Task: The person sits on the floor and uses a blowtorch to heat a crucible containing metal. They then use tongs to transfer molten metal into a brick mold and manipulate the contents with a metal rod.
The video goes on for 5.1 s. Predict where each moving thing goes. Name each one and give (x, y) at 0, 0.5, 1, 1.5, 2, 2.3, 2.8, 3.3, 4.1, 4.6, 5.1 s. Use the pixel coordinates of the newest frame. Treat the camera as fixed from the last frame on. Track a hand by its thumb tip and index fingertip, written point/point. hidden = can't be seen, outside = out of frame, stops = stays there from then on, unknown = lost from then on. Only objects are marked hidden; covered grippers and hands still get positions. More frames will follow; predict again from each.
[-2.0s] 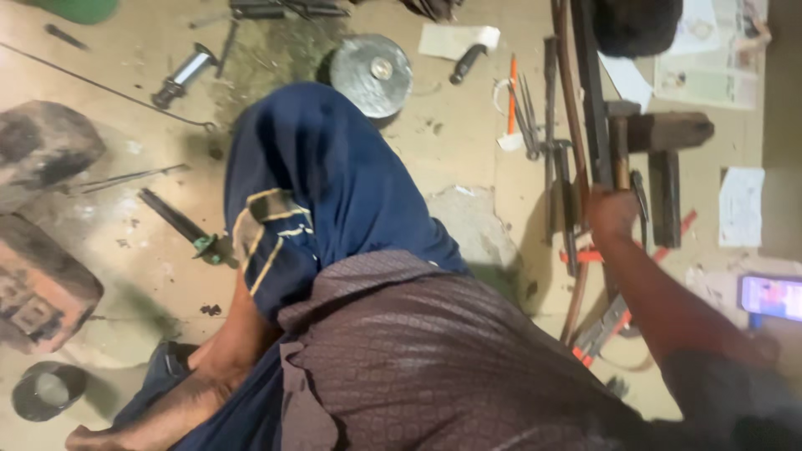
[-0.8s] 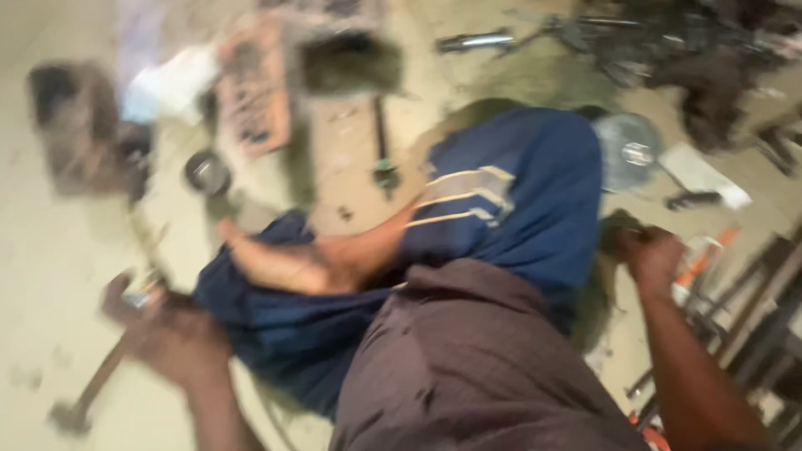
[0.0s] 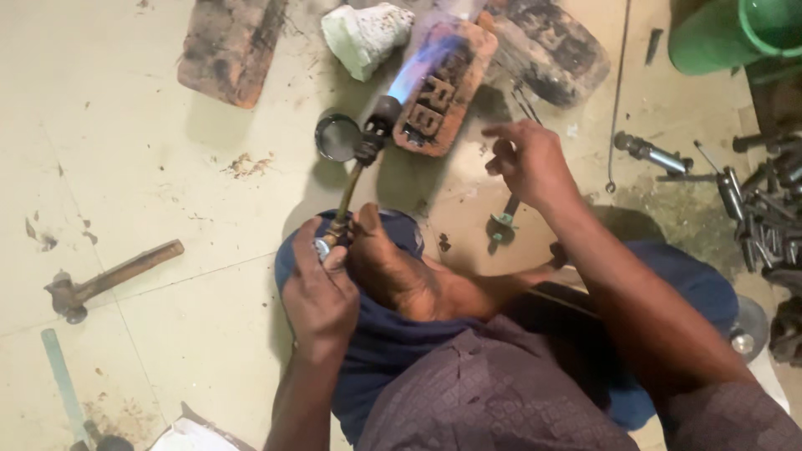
gas blowtorch: (356, 169) (323, 158) (367, 164) (397, 168) (406, 175) (397, 173) (397, 173) (392, 171) (405, 177) (410, 173) (413, 167)
left hand: (334, 240)/(314, 216) (305, 227)/(288, 207) (340, 248)/(321, 217) (371, 234)/(349, 218) (375, 239)/(359, 217) (373, 237)/(352, 215) (372, 237)/(355, 219) (363, 225)/(347, 204) (384, 237)/(366, 206) (389, 212)/(369, 184) (390, 206)/(369, 178)
right hand: (503, 151)/(488, 136) (439, 102)/(443, 93) (675, 213)/(684, 210) (733, 370)/(738, 359) (376, 247)/(363, 249) (367, 239)/(354, 245) (374, 228)/(362, 243) (376, 227)/(351, 230) (382, 234)/(352, 235) (387, 218)/(357, 208) (382, 216)/(356, 202)

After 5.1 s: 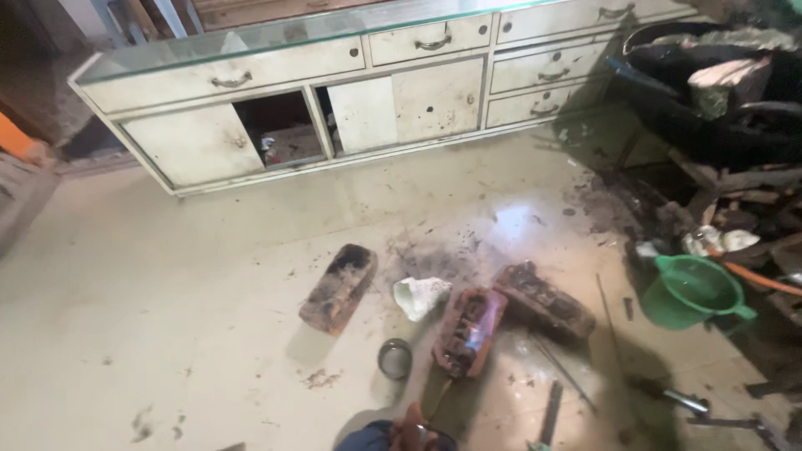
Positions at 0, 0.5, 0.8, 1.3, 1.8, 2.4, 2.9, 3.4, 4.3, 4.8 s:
gas blowtorch: (451, 378) (450, 383) (450, 382) (447, 393) (442, 391) (442, 392) (392, 373) (370, 368) (388, 379) (380, 380)
small round metal crucible cup: (395, 358) (395, 358) (395, 358) (395, 358) (395, 358) (395, 358) (395, 358) (395, 358) (462, 342) (451, 316)
blue-handled pliers (tongs): hidden hidden hidden hidden outside outside (436, 387) (428, 373) (523, 351) (498, 334)
left hand: (432, 411)/(417, 385) (429, 442)/(413, 409) (430, 440)/(415, 402) (424, 447)/(411, 415) (424, 448)/(405, 434) (419, 443)/(403, 440) (371, 429)/(363, 425) (344, 430)/(339, 426) (353, 426)/(353, 434) (343, 424)/(354, 436)
right hand: (425, 430)/(403, 417) outside/(408, 437) outside/(410, 427) outside/(401, 443) outside outside (436, 402)/(448, 398) (420, 381)/(428, 377) (517, 363)/(532, 358) (494, 343)/(506, 346)

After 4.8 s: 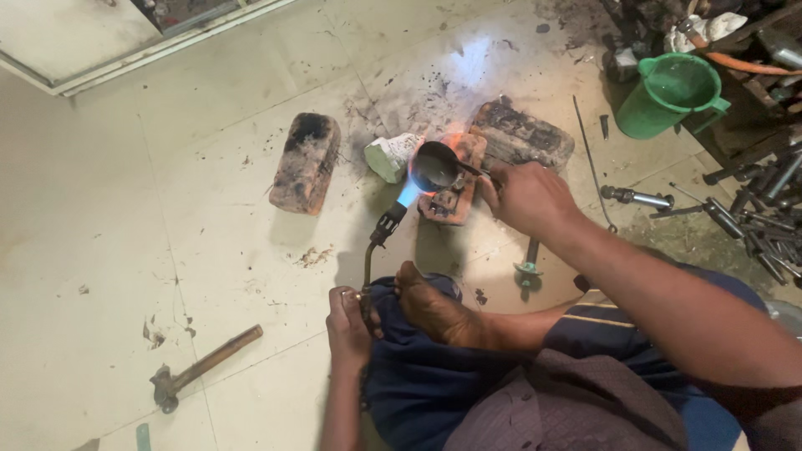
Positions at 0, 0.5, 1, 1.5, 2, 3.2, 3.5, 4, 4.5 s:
left hand: (349, 289)/(362, 296) (349, 294)/(362, 295) (346, 295)/(360, 292) (348, 295)/(361, 292) (376, 300)/(357, 290) (384, 303)/(344, 272) stops

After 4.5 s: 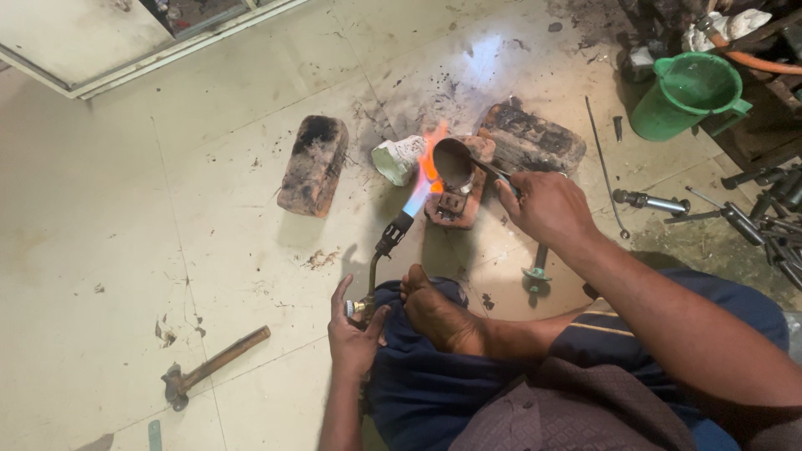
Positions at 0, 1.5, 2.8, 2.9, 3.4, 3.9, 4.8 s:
small round metal crucible cup: (449, 164) (444, 161) (462, 165) (451, 172) (460, 162) (471, 159) (469, 172)
blue-handled pliers (tongs): (497, 174) (495, 172) (508, 158) (497, 161) (506, 154) (519, 151) (512, 163)
right hand: (500, 187)/(515, 193) (497, 184)/(513, 192) (508, 179)/(527, 182) (506, 178)/(522, 181) (506, 179)/(528, 180) (520, 177)/(537, 180) (512, 176)/(536, 180)

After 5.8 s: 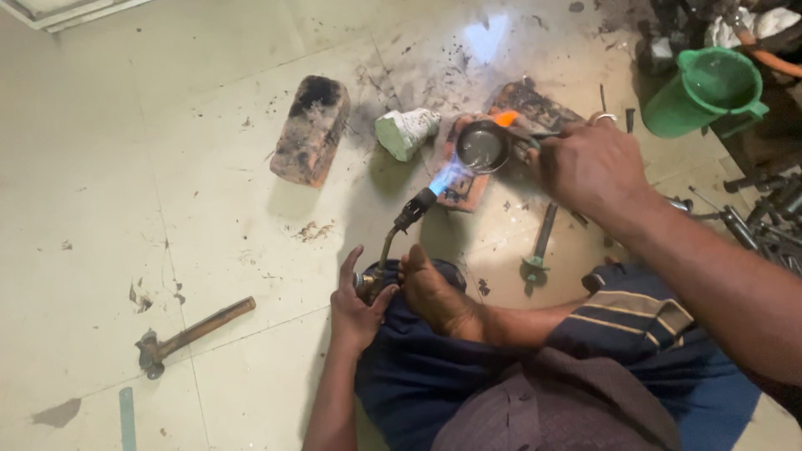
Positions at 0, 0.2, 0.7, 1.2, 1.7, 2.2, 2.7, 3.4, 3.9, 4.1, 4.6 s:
gas blowtorch: (397, 227) (396, 227) (397, 226) (390, 227) (389, 229) (380, 230) (367, 235) (369, 233) stops
small round metal crucible cup: (482, 147) (474, 151) (472, 151) (524, 168) (514, 225) stops
blue-handled pliers (tongs): (531, 143) (524, 146) (523, 146) (577, 171) (557, 222) (645, 203) (636, 196) (639, 227) stops
long metal tweezers: (574, 213) (574, 213) (574, 213) (574, 213) (574, 213) (574, 213) (574, 213) (562, 216) (554, 218) (539, 221) (549, 217)
left hand: (396, 289)/(358, 246) (397, 289)/(358, 247) (396, 289)/(359, 247) (360, 276)/(367, 278) (360, 279)/(365, 278) (374, 283)/(358, 269) (377, 291)/(362, 280) (380, 287)/(365, 277) stops
right hand: (529, 158)/(552, 162) (528, 162)/(547, 163) (524, 161)/(545, 166) (573, 187)/(597, 199) (551, 234)/(565, 238) (638, 214)/(649, 231) (621, 225)/(627, 227) (567, 237)/(565, 234) (564, 237)/(558, 232) (559, 241)/(550, 236) (563, 235)/(552, 229)

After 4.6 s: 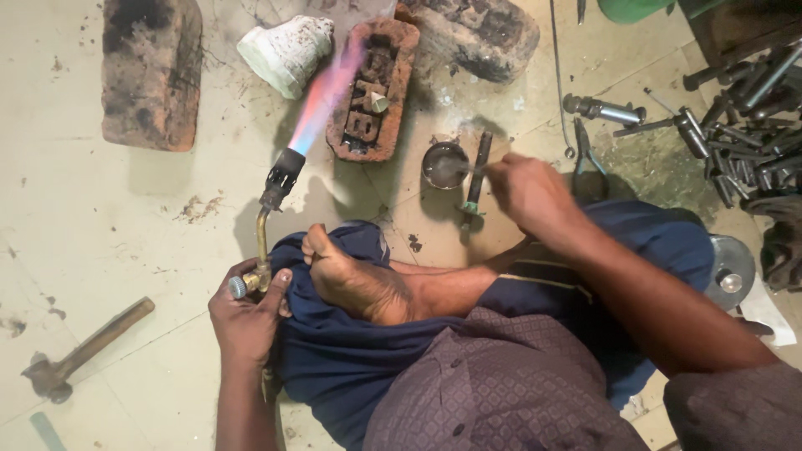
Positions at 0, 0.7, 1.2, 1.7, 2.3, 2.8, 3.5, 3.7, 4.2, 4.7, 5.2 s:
long metal tweezers: (474, 169) (481, 171) (472, 176) (483, 171) (419, 136) (432, 127) (478, 150) (419, 117) (415, 104) (416, 120) (418, 129)
right hand: (496, 179)/(485, 171) (509, 185)/(506, 182) (495, 191)/(492, 186) (512, 183)/(510, 170) (452, 149)/(452, 132) (466, 141)/(467, 126) (480, 172)/(477, 161) (453, 146)/(443, 123) (448, 124)/(443, 108) (441, 140)/(438, 135) (442, 150)/(440, 144)

